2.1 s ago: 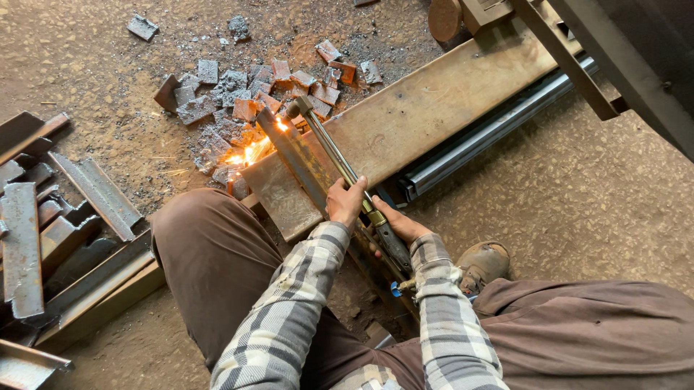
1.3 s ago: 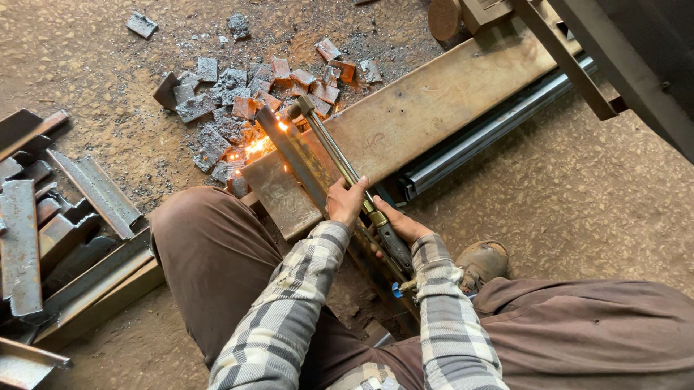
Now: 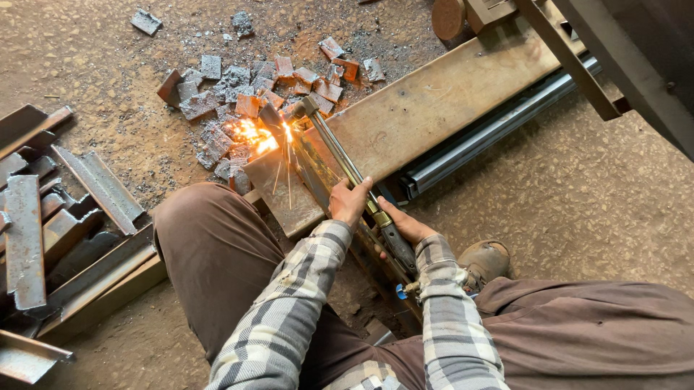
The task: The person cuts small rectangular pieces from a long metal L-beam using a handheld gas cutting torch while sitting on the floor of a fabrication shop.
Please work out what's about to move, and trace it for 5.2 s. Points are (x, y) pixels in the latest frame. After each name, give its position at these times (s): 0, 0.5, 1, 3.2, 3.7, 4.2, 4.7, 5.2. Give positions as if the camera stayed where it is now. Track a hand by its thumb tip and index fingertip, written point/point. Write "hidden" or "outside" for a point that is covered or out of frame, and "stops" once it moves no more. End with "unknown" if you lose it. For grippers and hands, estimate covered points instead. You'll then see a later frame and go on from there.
gas cutting torch: (371, 204) (370, 195) hidden hidden hidden hidden (344, 231) (329, 222)
left hand: (368, 178)/(360, 187) (361, 173)/(356, 176) (364, 158)/(372, 164) unknown
right hand: (381, 197)/(376, 229) (383, 197)/(369, 220) (404, 178)/(407, 171) (484, 311)/(490, 318) (515, 341)/(531, 366) outside/(675, 318) (354, 248)/(359, 236) (347, 250)/(353, 247)

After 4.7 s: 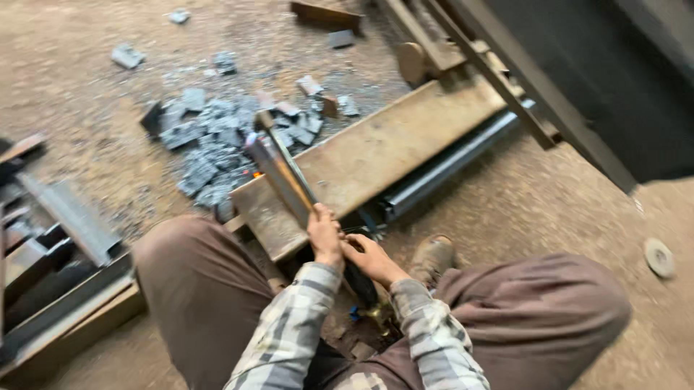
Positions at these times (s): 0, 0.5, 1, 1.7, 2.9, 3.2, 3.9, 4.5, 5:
gas cutting torch: (329, 230) (314, 224) (310, 240) stops
left hand: (316, 203)/(328, 212) (302, 210)/(318, 212) (296, 227)/(311, 230) stops
right hand: (339, 242)/(342, 235) (331, 248)/(335, 248) (324, 267)/(341, 254) (329, 267)/(343, 258) stops

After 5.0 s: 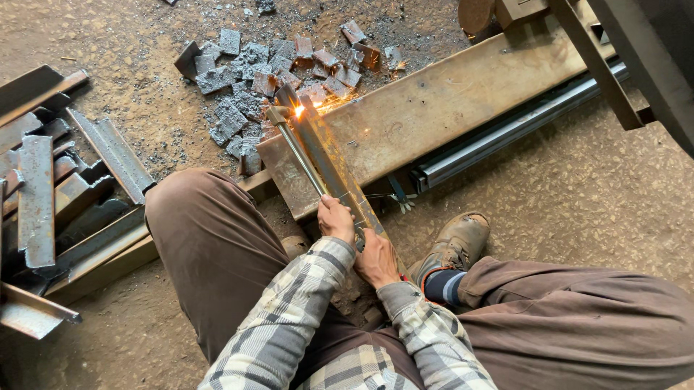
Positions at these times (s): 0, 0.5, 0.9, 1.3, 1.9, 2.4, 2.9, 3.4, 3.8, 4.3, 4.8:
gas cutting torch: (335, 212) (335, 213) (336, 211) (335, 213) (334, 213) (341, 223) (340, 212) (334, 213) (333, 212) (384, 199) (382, 189)
left hand: (322, 196)/(339, 203) (322, 195)/(338, 202) (323, 195)/(338, 202) (322, 196)/(339, 204) (321, 197)/(337, 205) (327, 193)/(344, 197) (327, 187)/(343, 193) (323, 197)/(330, 202) (322, 196)/(329, 202) (383, 183)/(377, 180) (380, 168)/(377, 174)
right hand: (350, 243)/(363, 235) (349, 244)/(364, 235) (349, 243)/(364, 232) (349, 243)/(362, 232) (348, 245)/(361, 232) (366, 251)/(384, 246) (362, 246)/(377, 238) (350, 245)/(361, 232) (349, 245)/(359, 233) (400, 209)/(380, 238) (397, 190)/(378, 224)

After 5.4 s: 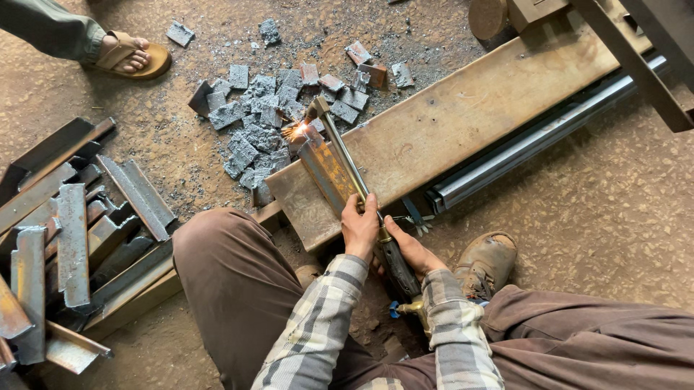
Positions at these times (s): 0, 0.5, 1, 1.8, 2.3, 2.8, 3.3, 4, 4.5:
gas cutting torch: (375, 217) (374, 216) (375, 217) (375, 217) (375, 216) (375, 216) (377, 215) (589, 208) outside
left hand: (371, 194)/(367, 198) (371, 195)/(368, 201) (370, 196)/(369, 201) (370, 195)/(370, 202) (370, 195)/(369, 202) (369, 196)/(369, 205) (369, 194)/(370, 203) (407, 208)/(400, 208) (420, 206)/(410, 202)
right hand: (390, 216)/(373, 251) (388, 218)/(373, 252) (388, 218)/(375, 254) (387, 218)/(374, 253) (388, 218)/(374, 251) (388, 219)/(375, 255) (390, 218)/(377, 254) (538, 232)/(518, 225) outside

